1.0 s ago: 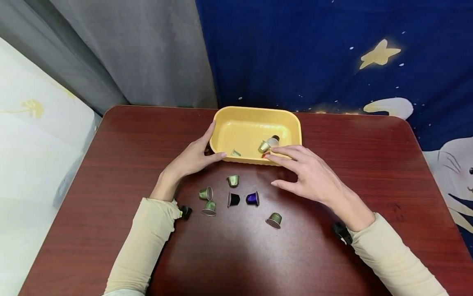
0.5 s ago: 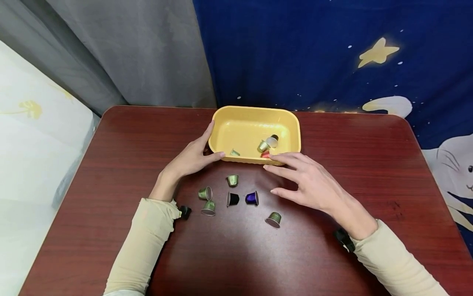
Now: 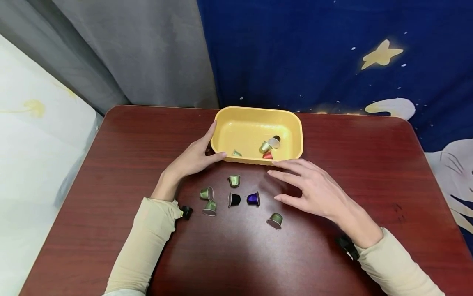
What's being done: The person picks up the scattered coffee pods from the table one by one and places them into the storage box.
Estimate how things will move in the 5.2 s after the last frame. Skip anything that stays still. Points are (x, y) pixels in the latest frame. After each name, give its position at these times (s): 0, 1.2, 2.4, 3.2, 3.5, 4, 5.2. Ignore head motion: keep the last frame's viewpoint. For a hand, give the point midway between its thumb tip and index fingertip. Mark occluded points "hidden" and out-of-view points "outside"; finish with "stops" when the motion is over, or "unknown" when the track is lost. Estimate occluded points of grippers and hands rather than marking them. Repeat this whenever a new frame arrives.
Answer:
green coffee pod: (275, 220) (275, 220) (275, 220) (273, 221) (272, 220) (274, 209) (282, 182)
right hand: (268, 187) (268, 206) (268, 222) (267, 223) (267, 223) (269, 214) (278, 186)

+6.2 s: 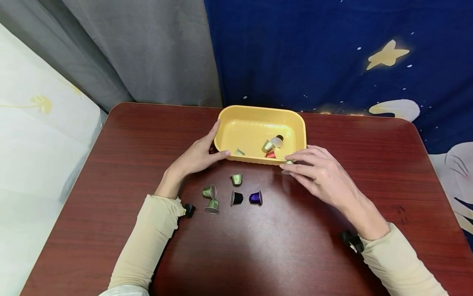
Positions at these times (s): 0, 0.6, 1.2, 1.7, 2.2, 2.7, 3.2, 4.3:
green coffee pod: (288, 167) (288, 155) (287, 146) (285, 144) (285, 144) (284, 146) (282, 147) (281, 150)
right hand: (283, 172) (283, 160) (283, 150) (281, 146) (279, 144) stops

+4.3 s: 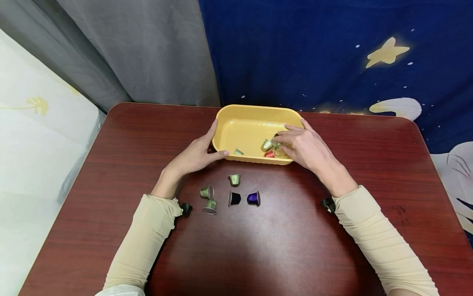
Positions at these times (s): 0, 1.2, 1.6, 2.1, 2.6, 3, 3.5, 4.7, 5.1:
left hand: (218, 134) (214, 133) (209, 136) (204, 143) (203, 151) (201, 158) (197, 171) (206, 190) (207, 193)
right hand: (274, 145) (280, 139) (284, 137) (290, 137) (293, 138) stops

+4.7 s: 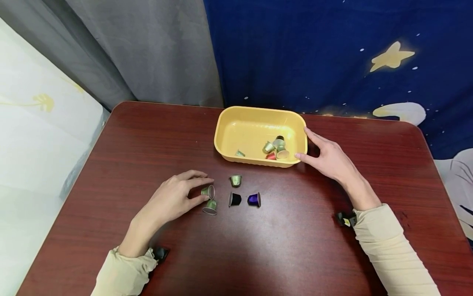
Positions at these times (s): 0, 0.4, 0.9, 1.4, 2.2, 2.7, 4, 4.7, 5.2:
green coffee pod: (208, 192) (209, 193) (209, 192) (209, 189) (209, 186) (210, 179) (212, 161) (219, 147) (225, 140)
left hand: (207, 190) (208, 193) (208, 191) (206, 189) (207, 187) (208, 179) (210, 162) (217, 148) (223, 140)

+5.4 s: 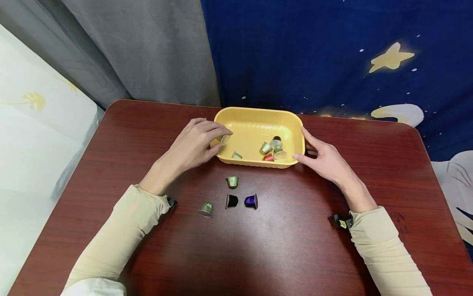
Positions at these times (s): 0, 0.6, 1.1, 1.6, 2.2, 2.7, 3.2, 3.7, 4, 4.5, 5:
green coffee pod: (224, 140) (229, 137) stops
left hand: (222, 139) (227, 136) (230, 133) (232, 131) (231, 131) (231, 130) (232, 130) (232, 128) (232, 129) (230, 132) (225, 135)

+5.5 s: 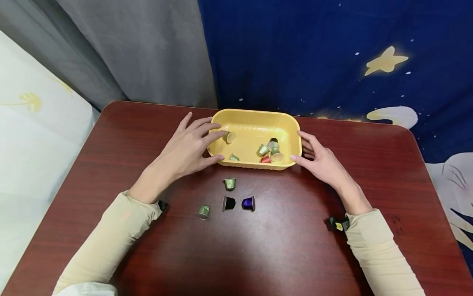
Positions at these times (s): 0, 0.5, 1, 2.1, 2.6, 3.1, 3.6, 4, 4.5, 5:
green coffee pod: (203, 212) (203, 212) (203, 212) (203, 212) (203, 212) (203, 212) (203, 212) (204, 211) (204, 208) (203, 199)
left hand: (220, 144) (215, 153) (209, 160) (204, 179) (205, 197) (205, 205) (204, 210) (202, 213) (202, 211) (202, 199)

